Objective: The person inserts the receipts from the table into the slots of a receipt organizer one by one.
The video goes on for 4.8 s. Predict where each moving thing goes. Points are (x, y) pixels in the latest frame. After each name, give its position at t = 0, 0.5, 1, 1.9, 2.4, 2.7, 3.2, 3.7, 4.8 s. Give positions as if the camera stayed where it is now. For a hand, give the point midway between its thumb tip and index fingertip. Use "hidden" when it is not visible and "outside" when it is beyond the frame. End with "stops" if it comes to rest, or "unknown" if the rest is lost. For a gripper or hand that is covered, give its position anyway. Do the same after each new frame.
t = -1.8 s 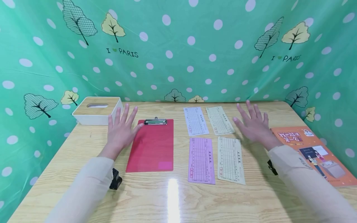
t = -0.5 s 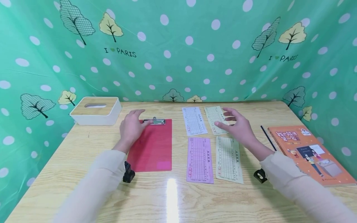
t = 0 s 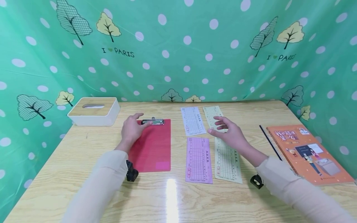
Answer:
red clipboard: (150, 146) (150, 146) (150, 146) (154, 146) (157, 148) (156, 148) (160, 149) stops
left hand: (143, 118) (144, 120) (146, 121) (148, 123) (151, 125) stops
right hand: (210, 124) (206, 131) (203, 137) (203, 145) stops

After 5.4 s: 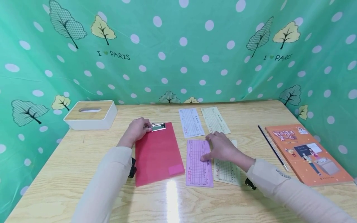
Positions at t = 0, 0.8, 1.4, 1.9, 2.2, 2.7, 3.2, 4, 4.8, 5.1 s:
pink receipt: (199, 163) (199, 163) (199, 162) (201, 156) (202, 150) (183, 151) (170, 155) (163, 154) (162, 153) (161, 152)
right hand: (202, 150) (201, 153) (200, 152) (203, 149) (202, 142) (180, 145) (166, 148) (164, 146) (168, 147) (167, 146)

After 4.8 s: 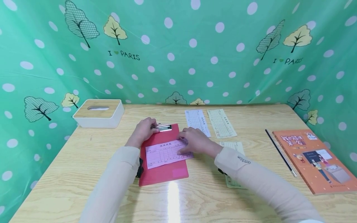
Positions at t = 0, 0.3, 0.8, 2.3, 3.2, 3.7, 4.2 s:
pink receipt: (168, 153) (167, 152) (165, 148) (163, 138) stops
right hand: (174, 148) (174, 147) (173, 143) (171, 130) (172, 130) (171, 130) (169, 134)

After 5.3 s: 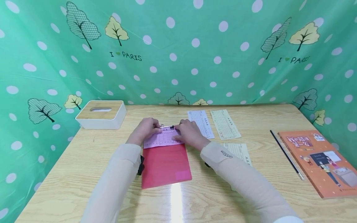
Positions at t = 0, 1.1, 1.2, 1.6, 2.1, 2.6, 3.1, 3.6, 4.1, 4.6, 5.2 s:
pale yellow receipt: (239, 154) (239, 154) (239, 154) (239, 154) (239, 154) (239, 154) (239, 154) (239, 154) (239, 154) (241, 167) (243, 170)
right hand: (171, 134) (171, 134) (171, 134) (171, 135) (172, 134) (187, 131) (203, 138) (225, 141) (244, 149) (244, 156) (243, 160)

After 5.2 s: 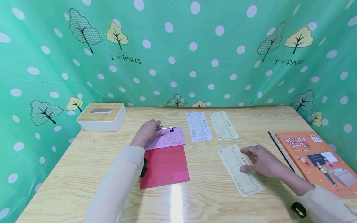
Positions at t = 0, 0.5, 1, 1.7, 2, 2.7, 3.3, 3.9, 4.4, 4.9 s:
pale yellow receipt: (240, 170) (240, 170) (237, 171) (237, 171) (237, 171) (237, 170) (234, 168) (216, 153) (192, 152) (173, 156)
right hand: (240, 161) (242, 169) (239, 169) (244, 173) (245, 173) (249, 171) (245, 166) (229, 149) (205, 145) (182, 148)

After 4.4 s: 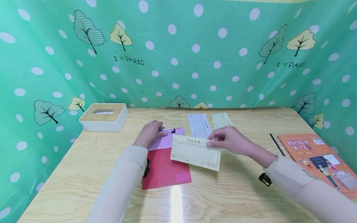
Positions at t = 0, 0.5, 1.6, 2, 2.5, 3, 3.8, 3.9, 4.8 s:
pale yellow receipt: (196, 152) (176, 157) (168, 149) (167, 147) (166, 145) (167, 146) (166, 143) (166, 144) (165, 140)
right hand: (207, 146) (184, 148) (175, 141) (174, 142) (174, 139) (174, 139) (174, 138) (174, 137) (173, 134)

